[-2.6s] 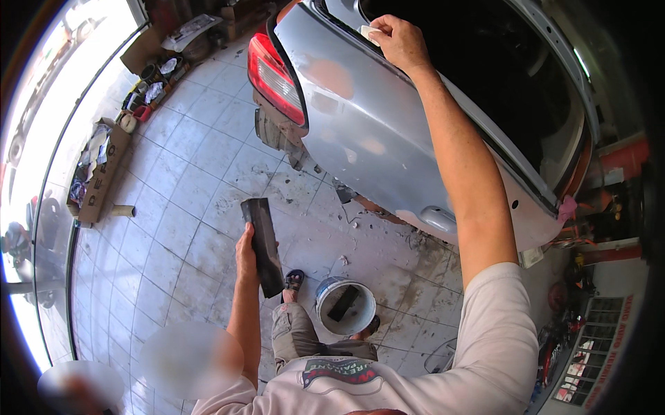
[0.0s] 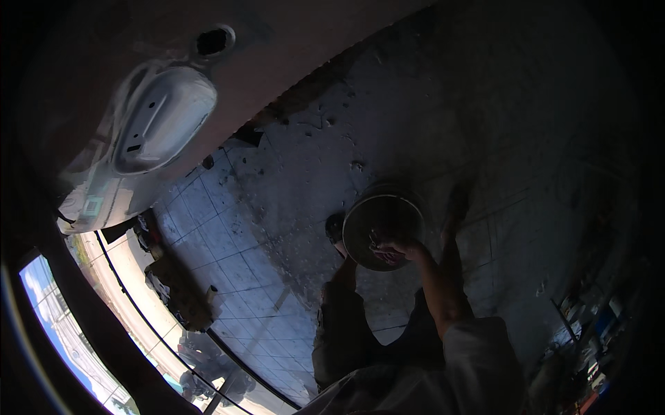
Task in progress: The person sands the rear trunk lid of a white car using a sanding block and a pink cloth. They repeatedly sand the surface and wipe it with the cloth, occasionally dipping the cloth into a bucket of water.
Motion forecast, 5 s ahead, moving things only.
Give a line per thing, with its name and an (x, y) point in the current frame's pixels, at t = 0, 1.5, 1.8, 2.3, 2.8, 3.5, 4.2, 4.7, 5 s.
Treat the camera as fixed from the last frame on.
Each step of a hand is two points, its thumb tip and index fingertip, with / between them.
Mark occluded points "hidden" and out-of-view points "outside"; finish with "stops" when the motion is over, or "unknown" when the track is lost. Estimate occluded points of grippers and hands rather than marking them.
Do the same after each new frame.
pink cloth: (386, 249) hidden hidden outside outside hidden hidden (524, 221) (491, 301)

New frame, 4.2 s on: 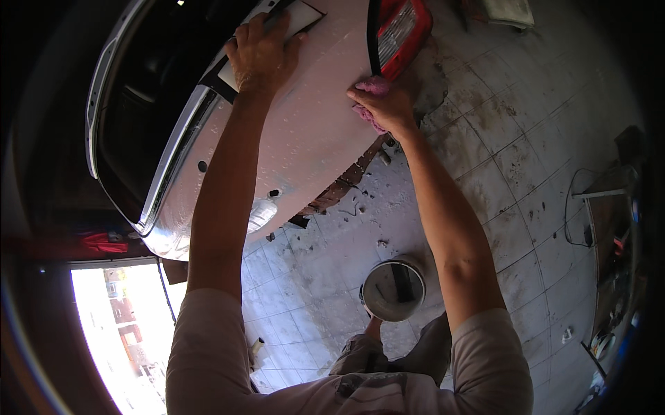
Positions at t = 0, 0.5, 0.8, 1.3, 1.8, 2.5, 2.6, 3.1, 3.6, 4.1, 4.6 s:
white sanding block with black sandpaper: (265, 47) (308, 38) outside outside (328, 12) outside outside outside (287, 62) (255, 138) (226, 170)
pink cloth: (370, 102) (508, 271) (506, 352) (517, 299) (518, 319) (518, 307) (519, 298) (520, 287) (517, 287) (484, 270) (452, 267)
left hand: (298, 40)/(286, 17) (337, 36)/(326, 12) outside outside (357, 15)/outside outside outside outside (314, 61)/(298, 37) (285, 134)/(264, 109) (249, 173)/(231, 153)
right hand: (351, 95)/(359, 95) (508, 253)/(509, 258) (503, 342)/(506, 342) (515, 289)/(516, 293) (516, 308)/(518, 308) (515, 295)/(516, 296) (516, 292)/(517, 293) (517, 275)/(518, 279) (513, 279)/(518, 277) (471, 274)/(477, 267) (442, 270)/(452, 257)

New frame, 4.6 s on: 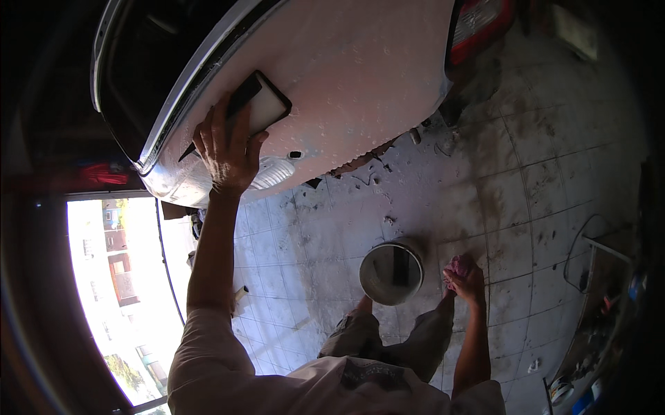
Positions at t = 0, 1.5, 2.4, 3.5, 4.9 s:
white sanding block with black sandpaper: (239, 120) (200, 134) (184, 175) (214, 89) (285, 35)
pink cloth: (457, 270) (411, 268) (390, 278) (418, 272) (520, 121)
left hand: (267, 127)/(249, 100) (220, 136)/(199, 112) (202, 181)/(185, 165) (245, 90)/(231, 60) (322, 42)/(318, 5)
right hand: (446, 269)/(459, 259) (396, 271)/(408, 259) (377, 285)/(391, 272) (405, 278)/(416, 270) (506, 98)/(509, 100)

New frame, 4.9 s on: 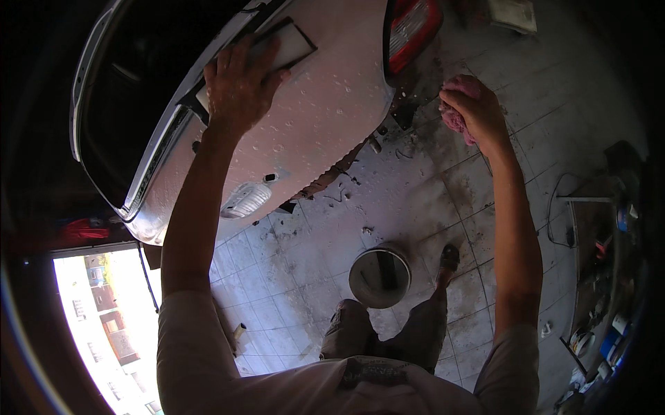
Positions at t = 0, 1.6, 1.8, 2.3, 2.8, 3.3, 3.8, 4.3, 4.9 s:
white sanding block with black sandpaper: (253, 73) (342, 2) outside outside (352, 2) (345, 3) outside outside (269, 67)
pink cloth: (458, 106) (499, 306) (498, 299) (502, 296) (502, 295) (503, 298) (501, 292) (496, 288) (479, 275)
left hand: (283, 75)/(276, 44) (369, 8)/outside outside outside outside (367, 6)/outside outside outside (295, 75)/(283, 44)
right hand: (442, 90)/(446, 91) (497, 291)/(499, 295) (495, 290)/(498, 294) (498, 286)/(501, 290) (499, 285)/(500, 287) (499, 287)/(502, 290) (496, 283)/(499, 284) (493, 278)/(494, 278) (472, 271)/(475, 268)

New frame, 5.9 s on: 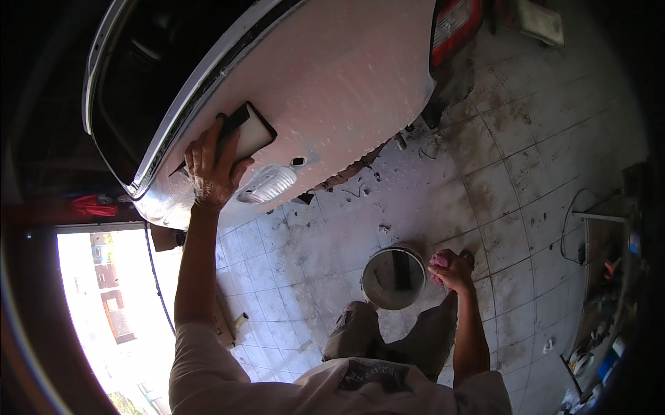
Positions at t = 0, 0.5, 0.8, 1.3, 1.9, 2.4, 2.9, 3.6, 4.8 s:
white sanding block with black sandpaper: (226, 143) (198, 152) (195, 190) (179, 196) (178, 161) (196, 171) (222, 144) (300, 23) outside
pink cloth: (439, 265) (361, 82) (285, 11) (258, 23) (254, 26) (254, 33) (461, 121) (495, 333) (516, 309)
left hand: (253, 148)/(237, 117) (220, 162)/(207, 138) (219, 195)/(208, 176) (195, 200)/(183, 183) (196, 170)/(184, 149) (218, 180)/(207, 158) (254, 140)/(239, 114) (335, 33)/(327, 3) outside
right hand: (429, 267)/(436, 258) (338, 108)/(329, 55) (276, 35)/outside (256, 54)/(263, 15) (256, 59)/(264, 21) (251, 63)/(259, 26) (435, 117)/(444, 96) (497, 320)/(500, 321) (512, 301)/(514, 303)

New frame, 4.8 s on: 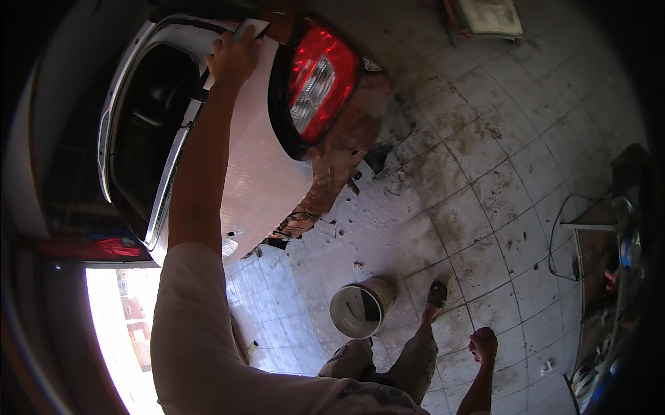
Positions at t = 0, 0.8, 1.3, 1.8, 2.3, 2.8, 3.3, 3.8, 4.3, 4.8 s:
white sanding block with black sandpaper: (234, 55) (247, 53) (239, 48) (237, 63) (242, 101) (221, 159) (221, 182) (286, 312) (316, 328) (277, 348)
pink cloth: (477, 343) (476, 343) (473, 342) (476, 335) (473, 334) (448, 329) (411, 300) (375, 318) (350, 308) (314, 291)
left hand: (259, 51)/(255, 34) (273, 44)/(266, 28) (266, 44)/(259, 29) (264, 61)/(261, 42) (257, 107)/(254, 85) (239, 159)/(233, 138) (240, 187)/(234, 168) (277, 299)/(291, 298) (306, 316)/(322, 318) (266, 337)/(279, 339)
right hand: (473, 336)/(475, 338) (474, 333)/(477, 335) (469, 334)/(472, 336) (472, 328)/(473, 330) (467, 326)/(469, 328) (440, 325)/(444, 325) (402, 307)/(414, 289) (372, 325)/(377, 314) (397, 303)/(402, 298) (318, 300)/(308, 279)

